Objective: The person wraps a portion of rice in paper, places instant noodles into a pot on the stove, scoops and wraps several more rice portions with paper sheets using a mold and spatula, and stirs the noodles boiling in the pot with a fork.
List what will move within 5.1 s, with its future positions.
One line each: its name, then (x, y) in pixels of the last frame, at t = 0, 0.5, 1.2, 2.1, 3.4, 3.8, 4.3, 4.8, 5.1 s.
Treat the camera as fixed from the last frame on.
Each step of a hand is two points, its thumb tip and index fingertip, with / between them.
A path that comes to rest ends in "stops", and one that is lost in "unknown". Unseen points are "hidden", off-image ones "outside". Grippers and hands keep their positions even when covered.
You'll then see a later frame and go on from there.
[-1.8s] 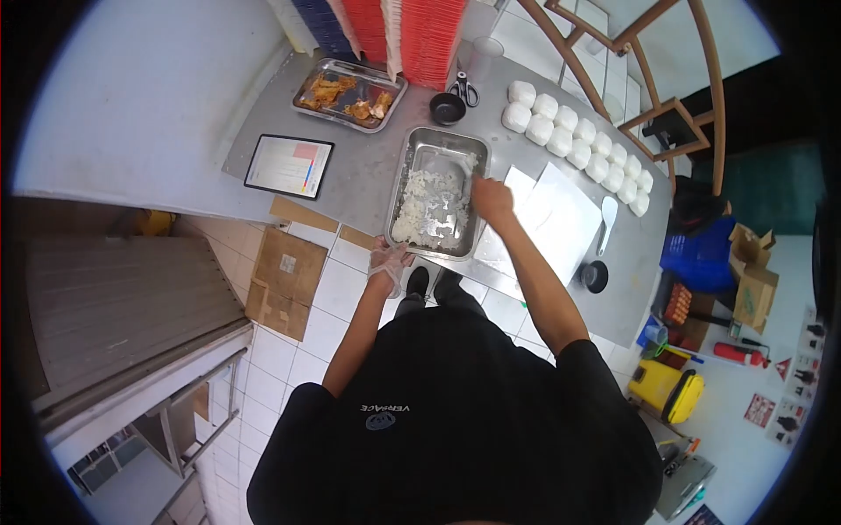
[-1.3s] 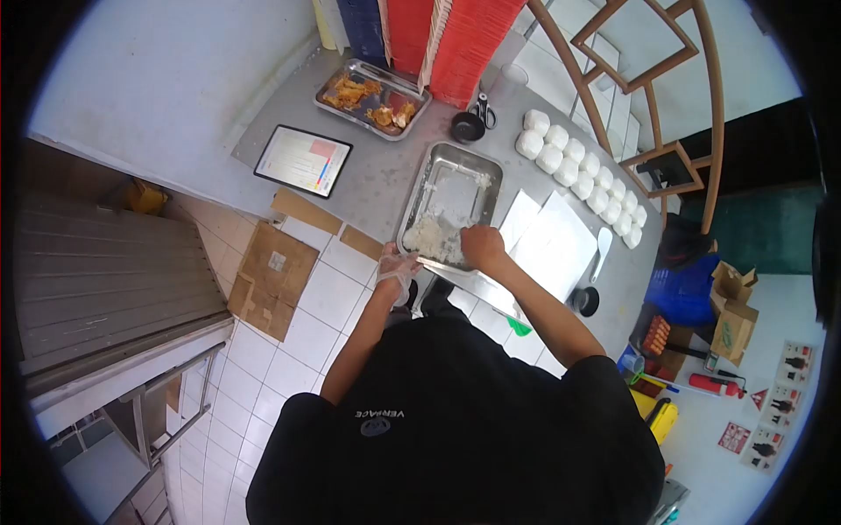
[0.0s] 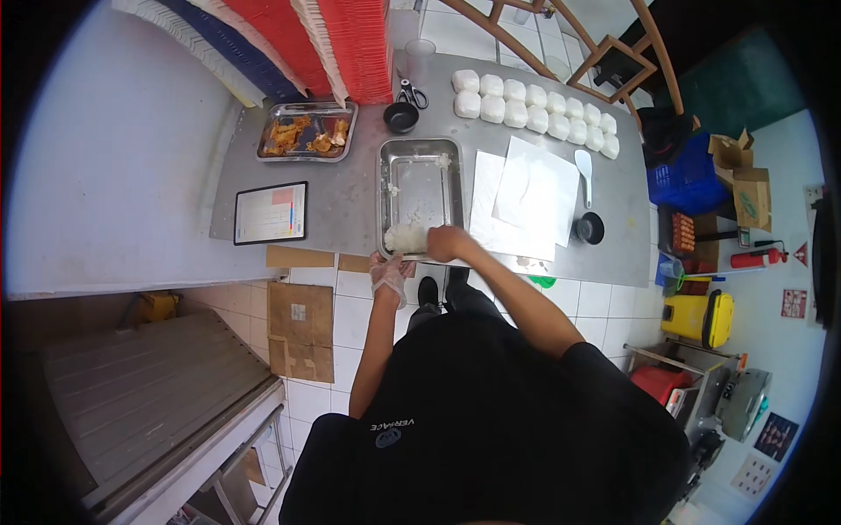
white plastic rice paddle: (423, 236) (444, 222) (407, 228) hidden hidden hidden hidden hidden hidden
metal fork: hidden hidden hidden hidden outside outside (671, 512) (697, 496) (692, 494)
left hand: (400, 252)/(386, 250) (401, 254)/(387, 252) (414, 324)/(406, 322) (618, 336)/(616, 331) (658, 440)/(656, 437) (650, 460)/(648, 457) (661, 492)/(660, 489) (687, 504)/(681, 506) (686, 504)/(680, 506)
right hand: (434, 249)/(438, 244) (460, 235)/(464, 230) (569, 290)/(568, 292) (602, 426)/(599, 426) (641, 517)/(639, 517) outside outside (694, 500)/(693, 500) (692, 497)/(690, 497)

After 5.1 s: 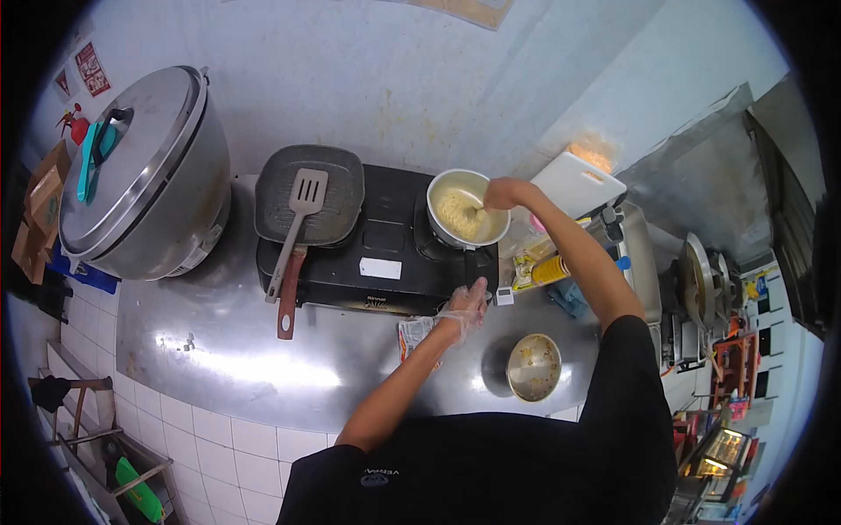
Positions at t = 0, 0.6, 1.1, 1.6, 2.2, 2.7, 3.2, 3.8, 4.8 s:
metal fork: (476, 210) (472, 203) (473, 189) (471, 203) (465, 210) (473, 216) (484, 199) (478, 219) (536, 382)
left hand: (484, 276)/(477, 309) (484, 275)/(477, 307) (482, 276)/(474, 308) (482, 275)/(475, 307) (482, 277)/(474, 307) (481, 277)/(473, 308) (480, 275)/(474, 306) (479, 274)/(475, 302) (422, 397)/(420, 409)
right hand: (493, 205)/(491, 209) (487, 201)/(490, 201) (492, 190)/(493, 188) (485, 205)/(493, 205) (479, 208)/(481, 206) (486, 211)/(488, 208) (496, 200)/(500, 197) (498, 212)/(499, 209) (543, 384)/(543, 385)

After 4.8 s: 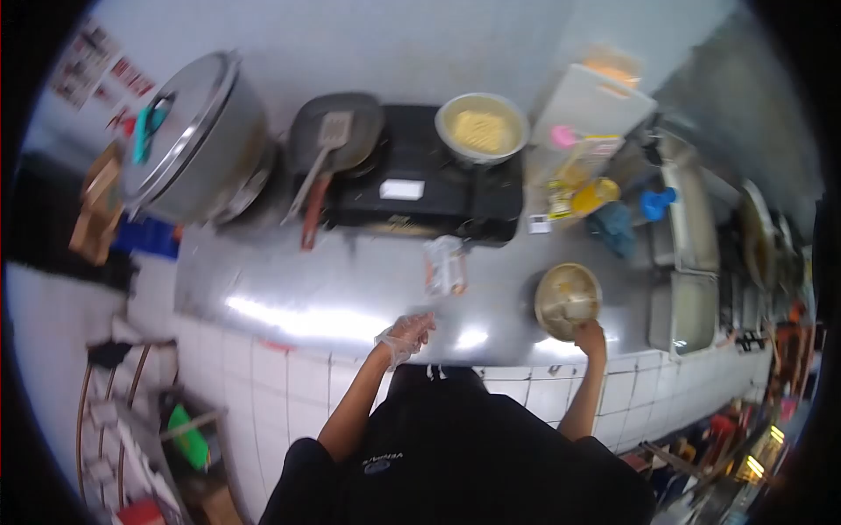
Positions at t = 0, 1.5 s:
left hand: (432, 314)/(433, 330) (214, 518)/(217, 517)
right hand: (577, 323)/(579, 326) (202, 435)/(205, 434)

